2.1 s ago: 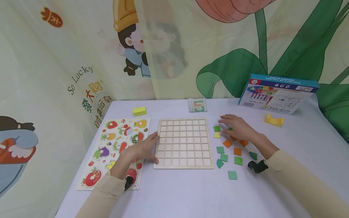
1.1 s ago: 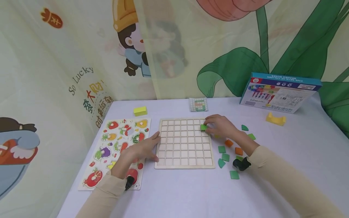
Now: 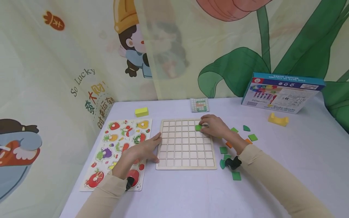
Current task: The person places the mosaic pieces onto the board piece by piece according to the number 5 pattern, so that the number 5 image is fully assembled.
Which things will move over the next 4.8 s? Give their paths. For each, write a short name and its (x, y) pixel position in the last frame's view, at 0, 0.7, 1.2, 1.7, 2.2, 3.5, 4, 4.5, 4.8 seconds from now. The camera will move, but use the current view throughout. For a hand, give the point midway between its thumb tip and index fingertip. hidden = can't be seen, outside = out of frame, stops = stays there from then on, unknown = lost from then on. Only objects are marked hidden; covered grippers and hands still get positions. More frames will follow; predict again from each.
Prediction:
green square tile: (234, 131) (234, 131) (234, 130) (212, 123) (191, 127) stops
green square tile: (253, 137) (253, 137) (253, 137) (253, 137) (253, 137) (253, 137) (253, 137) (252, 135) (228, 128)
right hand: (199, 128) (227, 121) (233, 132) (212, 125) (191, 128) (228, 126) (251, 138) (251, 136) (229, 129)

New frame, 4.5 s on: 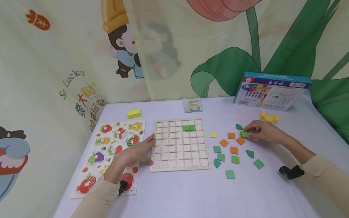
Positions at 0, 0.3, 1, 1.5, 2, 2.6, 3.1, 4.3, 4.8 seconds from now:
green square tile: (244, 134) (222, 128) (179, 128) stops
dark green quarter-circle tile: (239, 127) (239, 127) (239, 127) (239, 127) (239, 127) (239, 127) (234, 123) (170, 130) (171, 129)
right hand: (244, 134) (222, 128) (179, 129) (178, 130) (191, 122) (238, 128) (234, 126) (170, 131) (171, 131)

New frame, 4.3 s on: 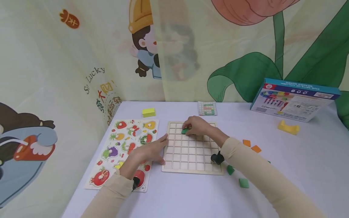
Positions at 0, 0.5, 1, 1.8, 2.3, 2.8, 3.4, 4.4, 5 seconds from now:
orange square tile: (246, 143) (246, 143) (246, 143) (246, 143) (246, 143) (246, 142) (205, 132) (186, 136) (185, 137)
right hand: (183, 133) (184, 132) (184, 132) (222, 129) (246, 144) (245, 143) (204, 134) (184, 137) (184, 138)

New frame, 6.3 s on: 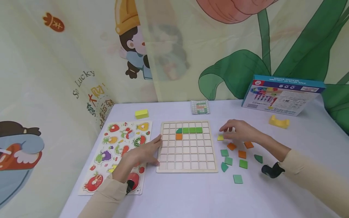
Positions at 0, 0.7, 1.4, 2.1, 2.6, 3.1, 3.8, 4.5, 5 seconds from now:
orange square tile: (231, 147) (231, 147) (208, 139) (179, 142) stops
orange square tile: (249, 145) (249, 145) (249, 145) (249, 145) (249, 145) (249, 145) (249, 145) (248, 142) (220, 134)
right hand: (220, 135) (231, 147) (209, 140) (179, 143) (178, 144) (194, 139) (246, 144) (245, 144) (218, 135)

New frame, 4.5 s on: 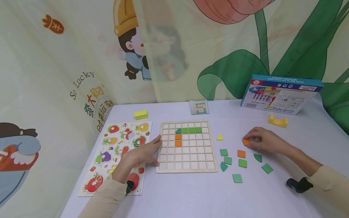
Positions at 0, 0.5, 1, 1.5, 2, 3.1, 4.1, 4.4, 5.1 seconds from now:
orange square tile: (246, 142) (219, 134) (191, 140) (185, 142) stops
orange square tile: (242, 154) (242, 154) (242, 154) (242, 154) (242, 154) (242, 154) (233, 147) (214, 143) (192, 141)
right hand: (244, 144) (217, 135) (189, 141) (183, 144) (184, 144) (234, 152) (232, 148) (214, 143) (192, 143)

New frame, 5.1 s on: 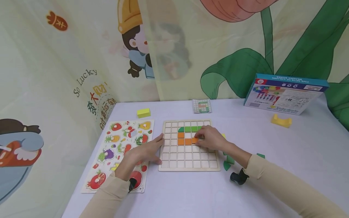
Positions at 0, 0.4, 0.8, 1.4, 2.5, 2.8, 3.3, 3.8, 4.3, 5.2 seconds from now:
small yellow tile: (224, 136) (224, 136) (224, 136) (224, 136) (223, 139) (212, 138) (203, 141) stops
right hand: (195, 142) (195, 142) (201, 140) (223, 138) (222, 140) (211, 140) (202, 142) (203, 143) (204, 143) (224, 146)

